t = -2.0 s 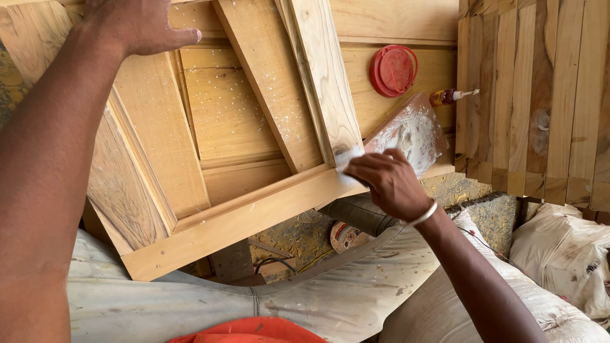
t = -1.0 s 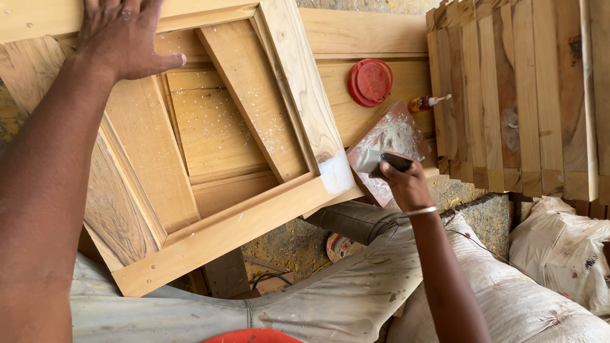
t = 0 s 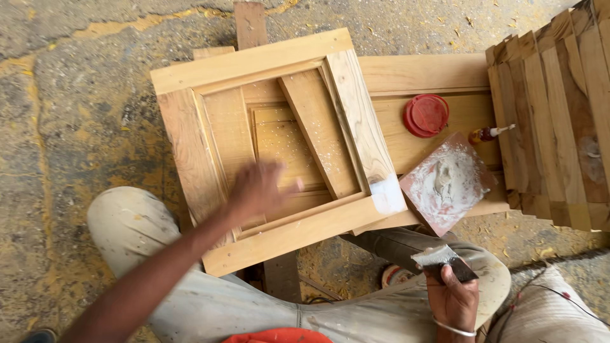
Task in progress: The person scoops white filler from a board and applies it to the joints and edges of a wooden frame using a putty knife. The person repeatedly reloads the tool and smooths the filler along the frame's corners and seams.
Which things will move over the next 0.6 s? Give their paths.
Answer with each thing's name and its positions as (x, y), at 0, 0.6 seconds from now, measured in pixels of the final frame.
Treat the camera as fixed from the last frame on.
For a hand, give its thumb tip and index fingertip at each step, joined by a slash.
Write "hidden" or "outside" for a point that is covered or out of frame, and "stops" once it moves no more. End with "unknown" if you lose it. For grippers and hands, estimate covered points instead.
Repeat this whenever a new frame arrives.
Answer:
square wooden frame: (278, 148) (297, 153)
putty knife: (445, 264) (432, 254)
left hand: (296, 188)/(274, 178) (341, 234)/(310, 233)
right hand: (448, 266)/(442, 254) (437, 256)/(432, 244)

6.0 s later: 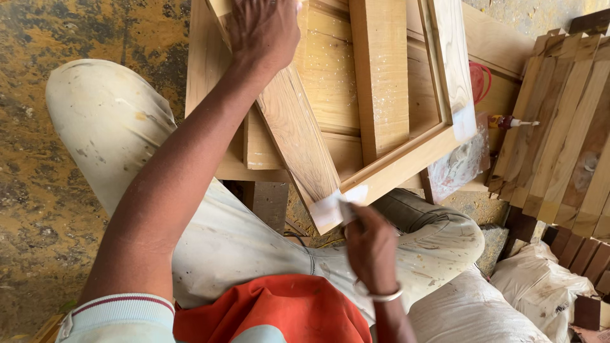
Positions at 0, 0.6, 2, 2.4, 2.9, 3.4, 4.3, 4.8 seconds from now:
square wooden frame: hidden (345, 71) (464, 110) (460, 114) (460, 114) (391, 106) (559, 116) (384, 112)
putty knife: (347, 212) (310, 234) (418, 222) (421, 226) (412, 221) (407, 217) (564, 130) outside
right hand: (354, 216)/(349, 204) (326, 242)/(315, 225) (422, 225)/(421, 213) (424, 227)/(424, 219) (417, 222)/(415, 216) (415, 217)/(408, 210) (573, 133)/(540, 144) outside

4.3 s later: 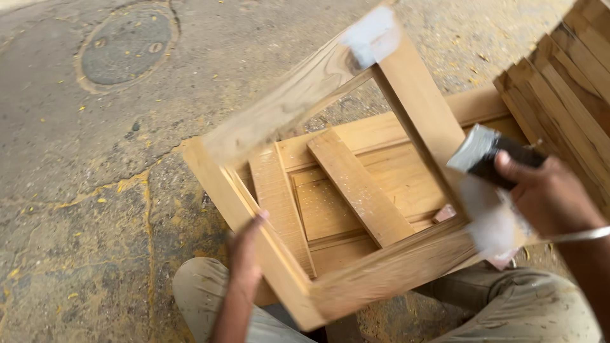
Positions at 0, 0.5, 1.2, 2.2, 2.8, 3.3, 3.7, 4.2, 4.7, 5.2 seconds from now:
square wooden frame: (348, 181) (312, 212) (299, 189) (298, 184) (284, 188) (330, 176) (328, 169) (316, 172) stops
putty knife: (494, 157) (344, 98) (318, 94) (279, 256) (297, 223) (285, 279) (281, 280) (287, 272) (279, 270) (287, 265)
left hand: (266, 216)/(260, 219) (335, 278)/(331, 273) (348, 255)/(351, 251) (380, 245)/(402, 240) (395, 316)/(394, 318) (283, 161)/(279, 171) (288, 156)/(275, 161) (277, 159)/(262, 163) (279, 162)/(265, 166) (281, 164)/(268, 171)
right hand: (497, 157)/(491, 177) (343, 95)/(347, 99) (315, 97)/(321, 101) (285, 264)/(277, 259) (298, 225)/(294, 222) (291, 283)/(282, 276) (285, 279)/(278, 275) (293, 278)/(281, 273) (290, 279)/(279, 273) (289, 265)/(288, 259)

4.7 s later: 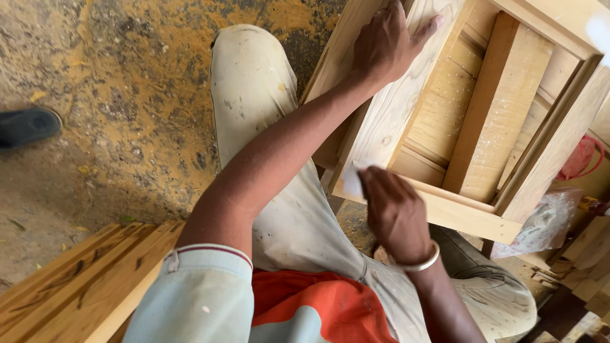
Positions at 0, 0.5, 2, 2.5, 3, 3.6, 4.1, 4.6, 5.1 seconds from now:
square wooden frame: (484, 100) (483, 108) (477, 116) (473, 117) (471, 118) (467, 115) (481, 109) (475, 113) (479, 115)
putty knife: (362, 177) (376, 179) (504, 265) (498, 235) (504, 263) (507, 270) (500, 262) (503, 263) (496, 258)
left hand: (431, 26)/(394, 4) (434, 33)/(395, 18) (412, 22)/(377, 29) (390, 22)/(356, 36) (388, 17)/(358, 31) (398, 12)/(361, 27) (398, 10)/(368, 22) (394, 14)/(365, 24) (399, 13)/(371, 25)
right hand: (371, 197)/(362, 181) (383, 184)/(380, 173) (510, 269)/(507, 264) (491, 252)/(500, 232) (504, 273)/(504, 259) (512, 278)/(514, 271) (500, 268)/(504, 261) (502, 271)/(511, 263) (495, 265)/(502, 256)

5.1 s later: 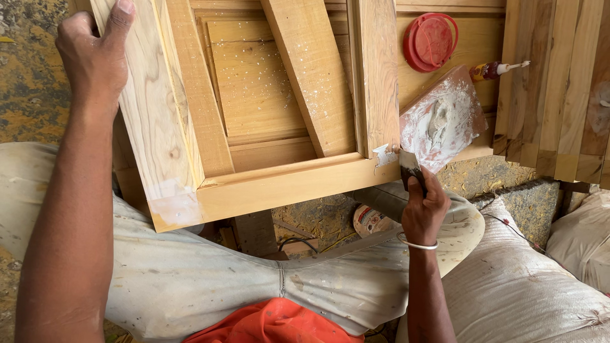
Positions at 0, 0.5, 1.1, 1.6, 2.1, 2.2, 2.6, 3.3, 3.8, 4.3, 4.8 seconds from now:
square wooden frame: (255, 69) (258, 65) (255, 69) (251, 73) (252, 74) (251, 71) (250, 71) (261, 75) (260, 68) (262, 74) (267, 75)
putty knife: (412, 170) (404, 163) (421, 188) (408, 195) (403, 182) (402, 180) (399, 180) (403, 147) (390, 152) (412, 160) (407, 162)
left hand: (124, 14)/(122, 40) (126, 16)/(122, 40) (125, 6)/(116, 38) (128, 4)/(120, 33) (125, 8)/(116, 42) (126, 9)/(117, 41) (127, 6)/(119, 37) (136, 7)/(122, 39) (129, 11)/(123, 37) (135, 8)/(119, 42) (141, 10)/(129, 44)
right hand: (413, 178)/(417, 165) (410, 176)/(406, 160) (425, 196)/(431, 182) (420, 189)/(417, 182) (410, 183)/(404, 177) (407, 182)/(400, 177) (406, 175)/(403, 172) (407, 147)/(405, 143) (405, 166)/(396, 158) (416, 164)/(405, 153) (414, 166)/(403, 156)

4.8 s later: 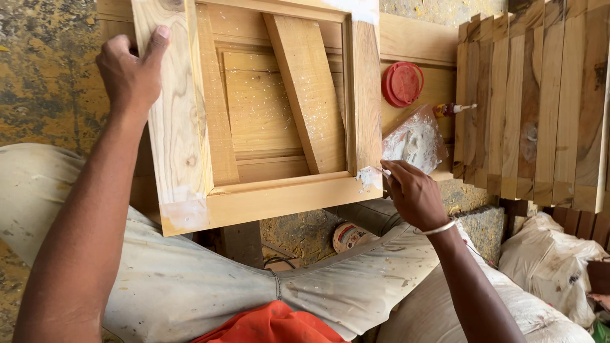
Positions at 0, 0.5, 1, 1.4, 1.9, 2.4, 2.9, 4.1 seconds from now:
putty knife: (385, 172) (366, 186) (372, 193) (373, 174) (372, 187) (368, 198) (369, 169) (382, 163)
left hand: (164, 37)/(147, 64) (170, 31)/(154, 60) (166, 33)/(152, 66) (158, 27)/(147, 59) (150, 29)/(142, 61) (152, 34)/(146, 61) (159, 30)/(148, 66) (160, 32)/(151, 63)
right hand: (391, 175)/(381, 168) (377, 185)/(367, 185) (386, 188)/(366, 184) (382, 182)/(368, 179) (386, 188)/(371, 184) (376, 194)/(365, 187) (385, 186)/(370, 180) (388, 169)/(384, 163)

